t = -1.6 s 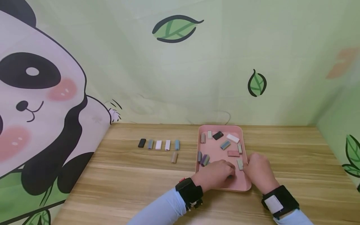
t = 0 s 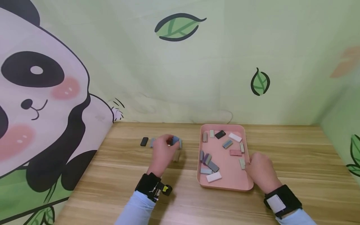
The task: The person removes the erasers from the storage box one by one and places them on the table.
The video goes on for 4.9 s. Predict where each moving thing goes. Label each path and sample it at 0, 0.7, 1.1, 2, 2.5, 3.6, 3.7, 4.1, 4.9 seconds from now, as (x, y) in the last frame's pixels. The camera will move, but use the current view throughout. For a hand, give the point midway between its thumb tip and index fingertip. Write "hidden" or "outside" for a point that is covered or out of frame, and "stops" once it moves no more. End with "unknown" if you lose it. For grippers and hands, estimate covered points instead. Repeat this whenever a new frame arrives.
blue eraser: (175, 140) (168, 150) (168, 151) stops
white eraser: (214, 177) (214, 177) (214, 177) (214, 177) hidden (220, 176) (219, 171) (189, 141) (159, 147)
left hand: (176, 138) (168, 150) (171, 143) (217, 159) (215, 168) (215, 172) (214, 168) (188, 140) (160, 147)

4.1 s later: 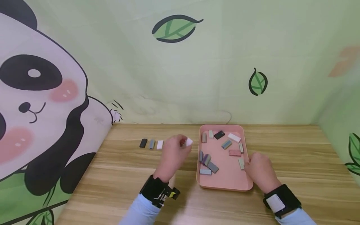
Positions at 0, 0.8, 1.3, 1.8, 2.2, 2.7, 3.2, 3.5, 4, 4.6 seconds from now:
white eraser: (188, 142) (158, 149) (158, 152) (157, 153) stops
slate gray eraser: (213, 167) (213, 167) (213, 167) (213, 167) (213, 167) (216, 170) (217, 167) (218, 167) (222, 166) (189, 139)
left hand: (187, 141) (159, 148) (159, 152) (175, 140) (209, 155) (214, 163) (212, 162) (213, 164) (217, 161) (190, 137)

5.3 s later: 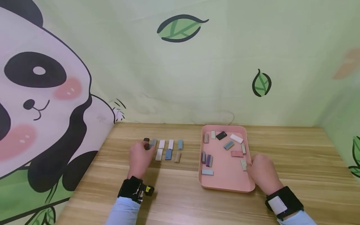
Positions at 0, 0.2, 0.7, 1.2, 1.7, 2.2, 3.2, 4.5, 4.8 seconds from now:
slate gray eraser: (151, 146) (149, 150) (150, 150) (151, 152) stops
light blue eraser: (208, 172) (208, 172) (208, 172) (208, 172) (208, 172) (208, 172) hidden (152, 140) (139, 143)
left hand: (153, 143) (152, 146) (154, 148) (155, 142) (189, 142) (212, 161) (208, 168) (156, 137) (143, 141)

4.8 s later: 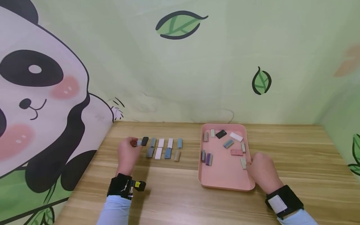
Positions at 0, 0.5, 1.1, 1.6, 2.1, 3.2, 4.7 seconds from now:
light blue eraser: (138, 142) (141, 148) (141, 150) stops
purple eraser: (209, 159) (209, 159) (209, 159) (209, 159) (209, 159) hidden (267, 139)
left hand: (142, 140) (143, 145) (145, 141) (179, 131) (196, 139) (196, 145) (196, 145)
right hand: (241, 161) (241, 160) (241, 161) (240, 159) (231, 154) (199, 154) (258, 136)

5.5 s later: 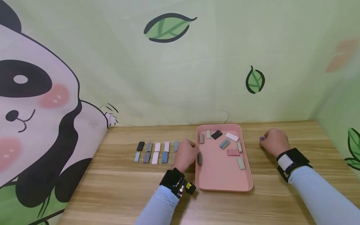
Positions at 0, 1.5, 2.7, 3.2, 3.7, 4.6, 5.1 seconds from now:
gray eraser: (200, 158) (199, 156) hidden (225, 142) (278, 133) (274, 140) (275, 141)
right hand: (254, 139) (198, 154) (200, 154) (218, 139) (267, 131) (265, 137) (251, 127)

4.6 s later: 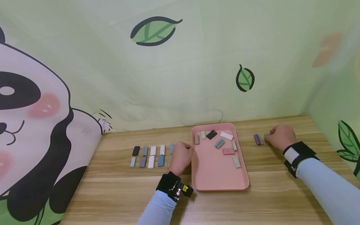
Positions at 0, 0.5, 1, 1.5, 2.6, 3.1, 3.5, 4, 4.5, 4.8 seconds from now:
teal blue eraser: (219, 144) (219, 144) (219, 144) (216, 145) (218, 138) (258, 125) (277, 129) (278, 133) (278, 134) hidden
right hand: (259, 134) (244, 125) (213, 136) (211, 141) (211, 138) (247, 125) (267, 129) (270, 135) stops

